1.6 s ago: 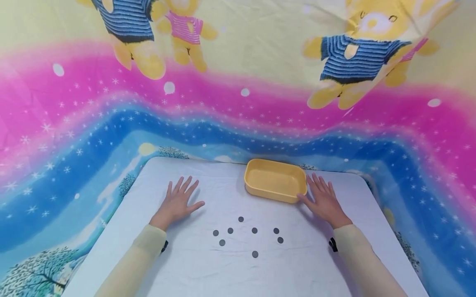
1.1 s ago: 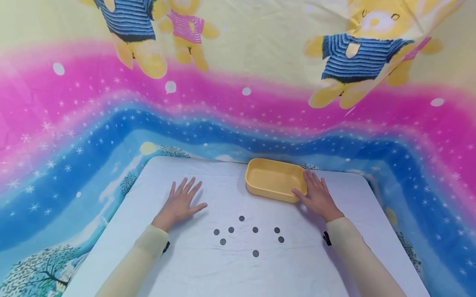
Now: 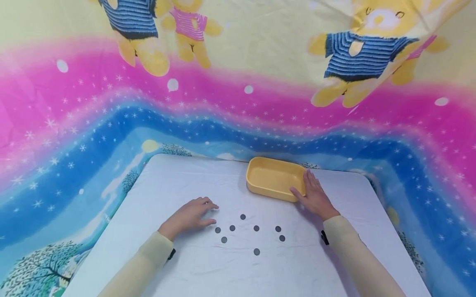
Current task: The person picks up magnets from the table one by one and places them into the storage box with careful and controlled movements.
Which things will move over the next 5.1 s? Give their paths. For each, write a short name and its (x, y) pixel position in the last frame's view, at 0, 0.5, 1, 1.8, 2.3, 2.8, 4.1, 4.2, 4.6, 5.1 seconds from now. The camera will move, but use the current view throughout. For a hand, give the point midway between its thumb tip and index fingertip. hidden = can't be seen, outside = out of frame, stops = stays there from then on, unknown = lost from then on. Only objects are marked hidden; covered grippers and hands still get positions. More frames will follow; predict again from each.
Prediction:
yellow storage box: (277, 179) (271, 182) hidden hidden hidden (256, 191) stops
dark round magnet: (217, 230) (217, 230) (218, 230) (218, 230) (220, 222) (228, 201) (246, 189) stops
left hand: (219, 217) (221, 229) (221, 231) (220, 232) (223, 224) (231, 203) (248, 189) stops

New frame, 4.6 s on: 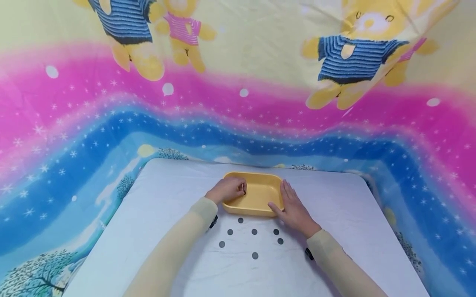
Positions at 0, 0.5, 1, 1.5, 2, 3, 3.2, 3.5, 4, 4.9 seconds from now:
left hand: (247, 192) (246, 191) (247, 191) (248, 191) (242, 194) (235, 220) (234, 224) (234, 229) (235, 232) (233, 234)

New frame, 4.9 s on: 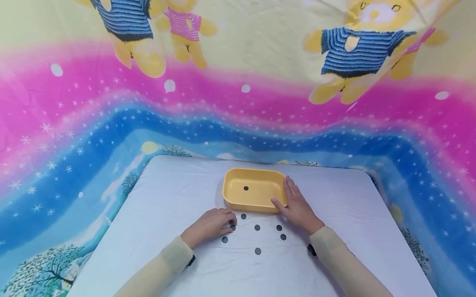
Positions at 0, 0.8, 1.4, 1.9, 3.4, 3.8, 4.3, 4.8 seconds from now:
dark round magnet: (233, 228) (232, 228) (234, 228) (237, 217) (248, 195) (252, 194) (255, 197) (255, 199)
left hand: (236, 230) (236, 230) (238, 230) (240, 218) (252, 196) (255, 195) (258, 196) (259, 198)

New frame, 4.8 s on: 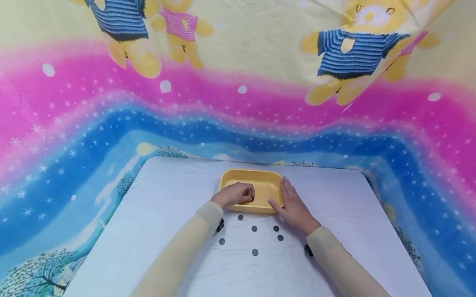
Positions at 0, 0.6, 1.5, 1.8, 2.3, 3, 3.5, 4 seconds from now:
left hand: (256, 199) (255, 200) (255, 198) (255, 197) (246, 197) (235, 206) (231, 217) (229, 229)

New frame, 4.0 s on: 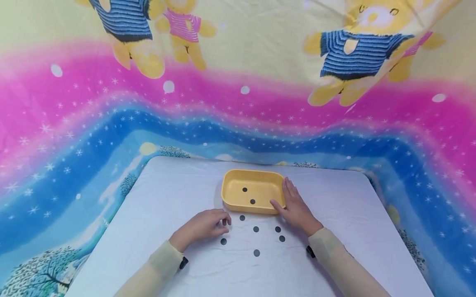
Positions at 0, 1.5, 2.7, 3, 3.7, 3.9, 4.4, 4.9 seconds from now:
dark round magnet: (223, 242) (224, 242) (224, 242) (226, 237) (234, 218) (235, 213) (238, 200) (241, 195)
left hand: (231, 229) (228, 243) (225, 243) (228, 238) (236, 219) (237, 214) (240, 202) (243, 196)

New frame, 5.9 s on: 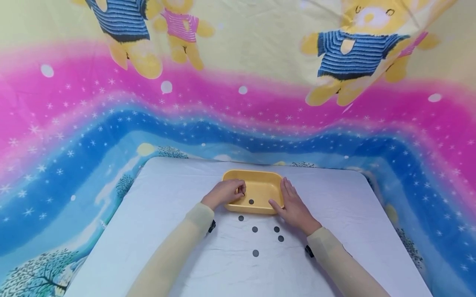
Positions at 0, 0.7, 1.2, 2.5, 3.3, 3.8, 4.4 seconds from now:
left hand: (245, 195) (245, 196) (245, 196) (242, 193) (231, 203) (230, 214) (236, 218)

